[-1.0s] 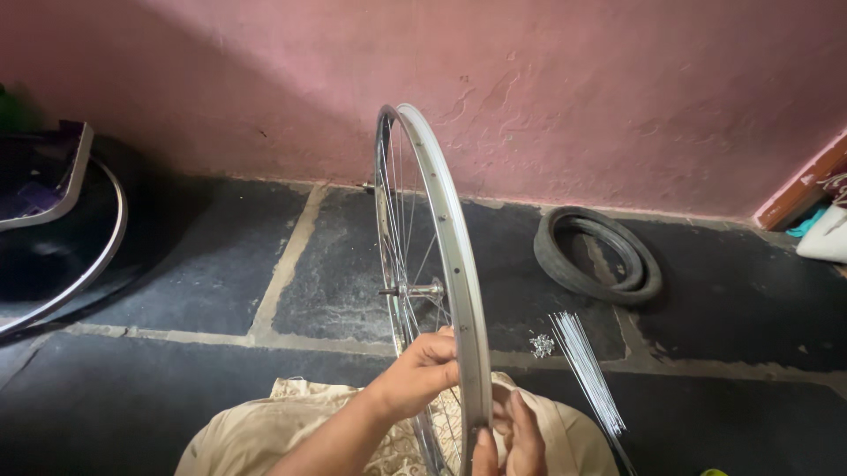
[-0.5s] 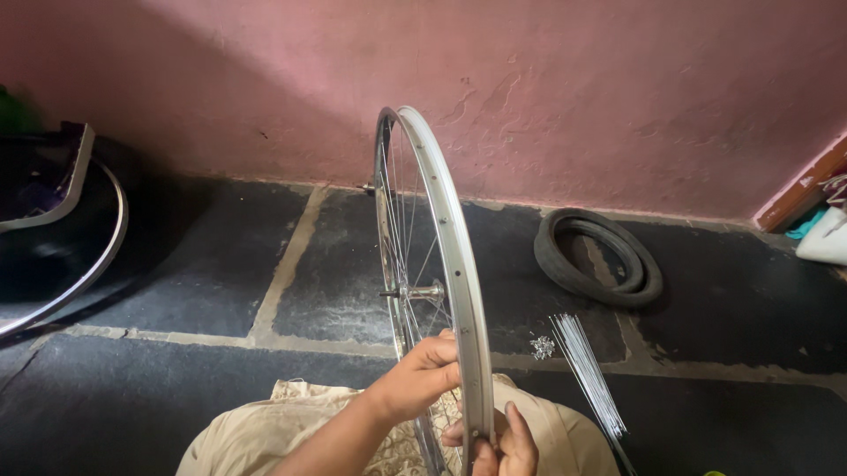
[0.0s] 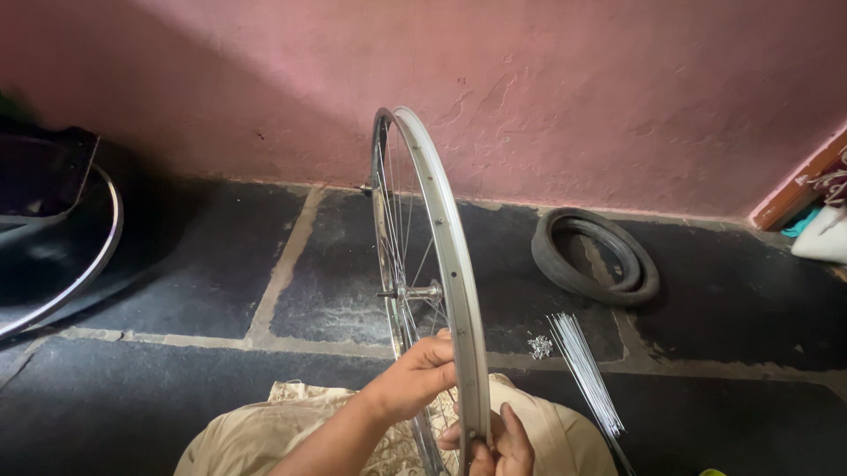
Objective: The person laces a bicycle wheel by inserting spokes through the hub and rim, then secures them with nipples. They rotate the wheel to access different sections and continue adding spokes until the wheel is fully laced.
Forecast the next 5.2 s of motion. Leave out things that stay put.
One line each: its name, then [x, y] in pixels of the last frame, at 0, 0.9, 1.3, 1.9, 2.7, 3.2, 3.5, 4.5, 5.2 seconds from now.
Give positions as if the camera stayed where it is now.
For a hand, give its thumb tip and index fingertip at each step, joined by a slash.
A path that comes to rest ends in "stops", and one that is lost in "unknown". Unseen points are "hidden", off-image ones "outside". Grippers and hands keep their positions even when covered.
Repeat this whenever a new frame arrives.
partly laced silver bicycle wheel: [427, 291] [427, 290] [428, 290] [427, 291] [420, 282] [373, 273] [362, 276] [365, 283] [351, 279]
left hand: [474, 370]/[478, 384] [463, 369]/[474, 373] [469, 367]/[482, 372] [452, 339]/[450, 328] [416, 285]/[426, 251] [339, 339]/[345, 278] [317, 419]/[314, 362] [275, 417]/[270, 350] [267, 419]/[253, 360]
right hand: [483, 440]/[510, 406] [479, 440]/[502, 410] [476, 435]/[499, 406] [476, 428]/[484, 403] [435, 421]/[449, 374] [570, 396]/[578, 384] [593, 421]/[607, 419] [581, 398]/[622, 392] [575, 400]/[597, 395]

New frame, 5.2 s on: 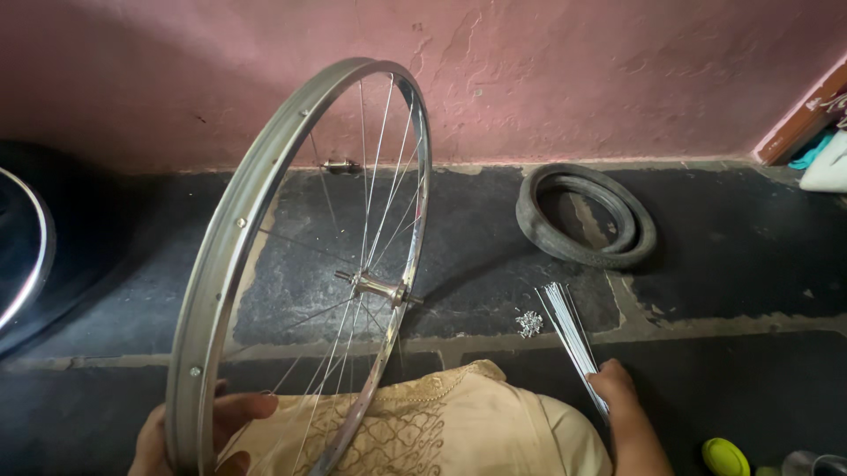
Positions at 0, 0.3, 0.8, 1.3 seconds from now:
partly laced silver bicycle wheel: [315, 275] [315, 277] [258, 278] [220, 351]
bunch of metal spokes: [574, 340] [575, 339] [585, 331] [593, 306]
left hand: [236, 439]/[212, 379] [235, 434]/[209, 381] [184, 408]/[137, 354] [99, 453]/[83, 417]
right hand: [574, 365]/[596, 356] [580, 357]/[597, 358] [606, 346]/[615, 344] [603, 332]/[598, 331]

